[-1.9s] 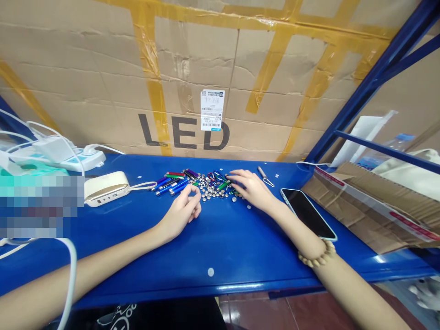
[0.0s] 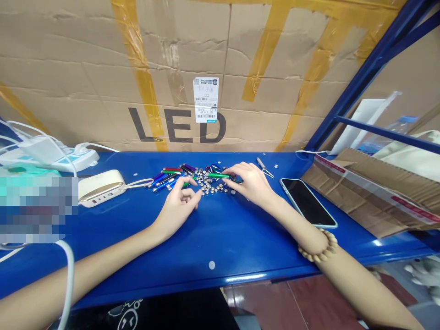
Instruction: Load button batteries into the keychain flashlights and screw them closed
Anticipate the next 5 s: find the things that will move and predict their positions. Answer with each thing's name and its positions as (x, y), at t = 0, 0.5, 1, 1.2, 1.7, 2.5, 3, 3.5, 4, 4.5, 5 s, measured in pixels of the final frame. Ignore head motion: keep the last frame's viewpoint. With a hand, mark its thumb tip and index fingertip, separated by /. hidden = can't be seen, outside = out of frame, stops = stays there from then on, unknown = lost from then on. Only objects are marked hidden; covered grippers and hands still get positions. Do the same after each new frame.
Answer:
green keychain flashlight: (219, 175) (190, 193) (188, 192) (189, 193) (190, 195) (190, 203) (195, 208) (194, 207) (187, 199) (189, 201) (191, 202)
silver button battery: hidden hidden hidden hidden hidden (212, 195) (202, 202) (199, 203) hidden hidden hidden
left hand: (203, 190)/(197, 186) (202, 190)/(205, 194) (195, 195)/(196, 196) (197, 196)/(194, 197) (201, 196)/(196, 199) (203, 199)/(194, 212) (201, 208)/(193, 217) (201, 207)/(192, 216) (200, 192)/(191, 206) (202, 193)/(192, 209) (202, 198)/(191, 209)
right hand: (224, 179)/(223, 176) (212, 194)/(207, 183) (214, 195)/(211, 192) (215, 196)/(211, 192) (214, 196)/(213, 194) (214, 197)/(215, 197) (208, 201)/(205, 199) (208, 207)/(200, 206) (216, 188)/(214, 182) (216, 194)/(216, 193) (210, 203)/(212, 201)

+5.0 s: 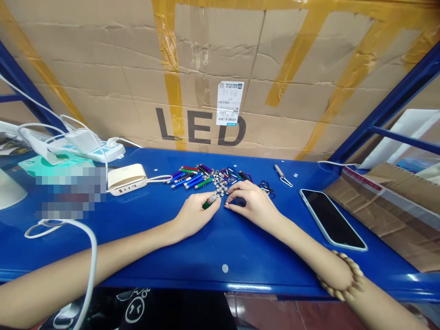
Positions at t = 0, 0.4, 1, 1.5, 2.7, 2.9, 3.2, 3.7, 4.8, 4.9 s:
green keychain flashlight: (209, 202) (212, 207) (211, 207) (202, 194) (205, 198) (204, 197) (205, 197) (212, 206) (206, 196) (206, 196)
left hand: (220, 199)/(208, 209) (218, 207)/(216, 215) (219, 206)/(218, 214) (214, 188)/(206, 204) (219, 196)/(206, 205) (218, 194)/(205, 202) (217, 195)/(206, 202) (219, 208)/(216, 213) (218, 191)/(212, 200) (218, 190)/(212, 200)
right hand: (226, 205)/(228, 203) (227, 203)/(223, 200) (224, 208)/(216, 207) (225, 203)/(219, 187) (223, 209)/(223, 206) (222, 209)/(220, 205) (223, 210)/(223, 206) (226, 200)/(222, 200) (237, 194)/(234, 191) (236, 194)/(233, 192)

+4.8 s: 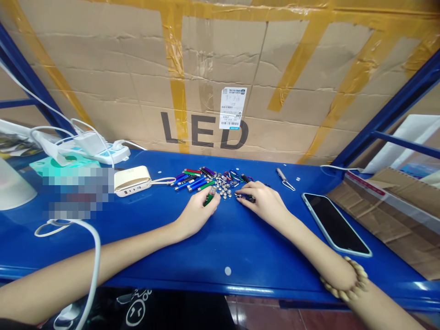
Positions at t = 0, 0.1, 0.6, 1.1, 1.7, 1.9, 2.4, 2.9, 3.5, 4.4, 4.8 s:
green keychain flashlight: (209, 198) (209, 198) (210, 195) (213, 199) (216, 201) (217, 203) (221, 209) (221, 211) (221, 207) (213, 196) (214, 199)
silver flashlight end cap: hidden hidden hidden (235, 194) (230, 196) (230, 199) (232, 208) (231, 210) (229, 205) (231, 210) (231, 212)
left hand: (221, 193)/(215, 202) (221, 193)/(215, 202) (220, 190)/(217, 203) (225, 196)/(222, 199) (227, 201)/(233, 199) (228, 202)/(233, 200) (228, 209)/(233, 209) (229, 210)/(232, 211) (227, 207)/(232, 207) (223, 195)/(224, 194) (225, 198)/(225, 197)
right hand: (239, 197)/(236, 194) (239, 197)/(236, 195) (245, 184)/(236, 179) (236, 194)/(235, 192) (233, 198)/(230, 194) (232, 200)/(231, 198) (234, 209)/(236, 219) (234, 210)/(236, 221) (228, 204)/(235, 221) (232, 231)/(226, 216) (232, 216)/(226, 213)

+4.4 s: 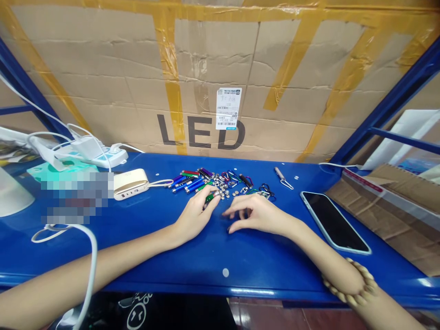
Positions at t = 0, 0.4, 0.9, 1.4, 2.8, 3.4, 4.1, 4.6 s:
green keychain flashlight: (210, 197) (211, 201) (213, 202) (209, 201) (211, 204) (212, 205) (215, 204) (217, 210)
silver flashlight end cap: (228, 211) (229, 213) (225, 209) (223, 210) (230, 195) (229, 200) (226, 200) (228, 208)
left hand: (219, 196)/(221, 195) (222, 199)/(222, 198) (222, 201)/(224, 199) (220, 198)/(220, 196) (223, 201)/(220, 208) (225, 201)/(221, 209) (224, 202)/(230, 202) (226, 211)/(230, 208)
right hand: (229, 232)/(223, 218) (230, 217)/(224, 214) (229, 211)/(224, 206) (226, 213)/(221, 210) (233, 196)/(229, 193) (228, 202)/(233, 198) (230, 201)/(228, 200) (231, 208)/(233, 214)

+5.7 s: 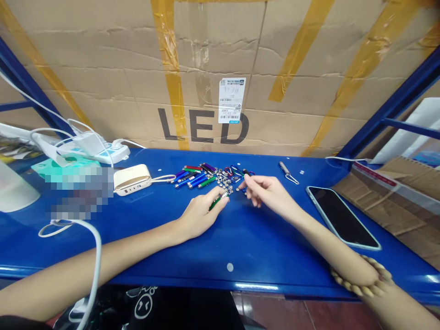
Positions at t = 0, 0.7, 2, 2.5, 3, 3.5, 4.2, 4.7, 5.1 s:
silver flashlight end cap: (225, 194) (224, 200) (226, 200) (223, 198) (214, 187) (213, 186) (214, 188) stops
green carabiner clip: (256, 193) (256, 193) (258, 186) (255, 187) (251, 186) (239, 192) (227, 192) (225, 201) (228, 203)
left hand: (227, 198)/(226, 202) (227, 204)/(224, 205) (228, 208)/(223, 209) (227, 207)/(222, 207) (226, 197)/(216, 198) stops
right hand: (243, 177)/(240, 192) (266, 176)/(253, 170) (258, 190)/(251, 183) (249, 190)/(248, 188) (247, 187)/(245, 188) (237, 192)/(237, 190) (234, 203)/(223, 199) (234, 206)/(223, 198) (229, 210)/(228, 209)

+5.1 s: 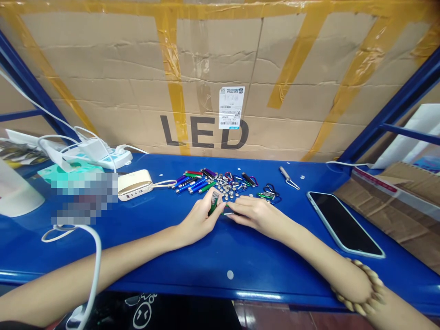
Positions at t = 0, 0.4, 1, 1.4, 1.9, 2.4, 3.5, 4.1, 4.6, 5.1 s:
green keychain flashlight: (213, 204) (212, 204) (217, 211) (217, 210) (219, 209) (253, 170) (278, 174) stops
silver flashlight end cap: (216, 195) (214, 195) (223, 206) (224, 206) (226, 205) hidden hidden hidden hidden hidden
green carabiner clip: (228, 209) (227, 208) (225, 197) (224, 199) (230, 205) hidden hidden hidden hidden hidden
left hand: (225, 202)/(219, 206) (225, 201)/(218, 205) (224, 211)/(216, 217) (226, 208)/(215, 214) (221, 218)/(221, 216) (225, 207)/(223, 195) (224, 205)/(223, 196) (223, 200)/(221, 193) (217, 193)/(215, 193) (206, 186)/(210, 194)
right hand: (229, 216)/(229, 215) (229, 209)/(227, 214) (232, 202)/(226, 198) (230, 203)/(224, 198) (226, 217)/(217, 190) (257, 175)/(254, 172) (271, 176)/(292, 166) (261, 174)/(274, 162) (255, 179)/(261, 168) (245, 194)/(245, 178)

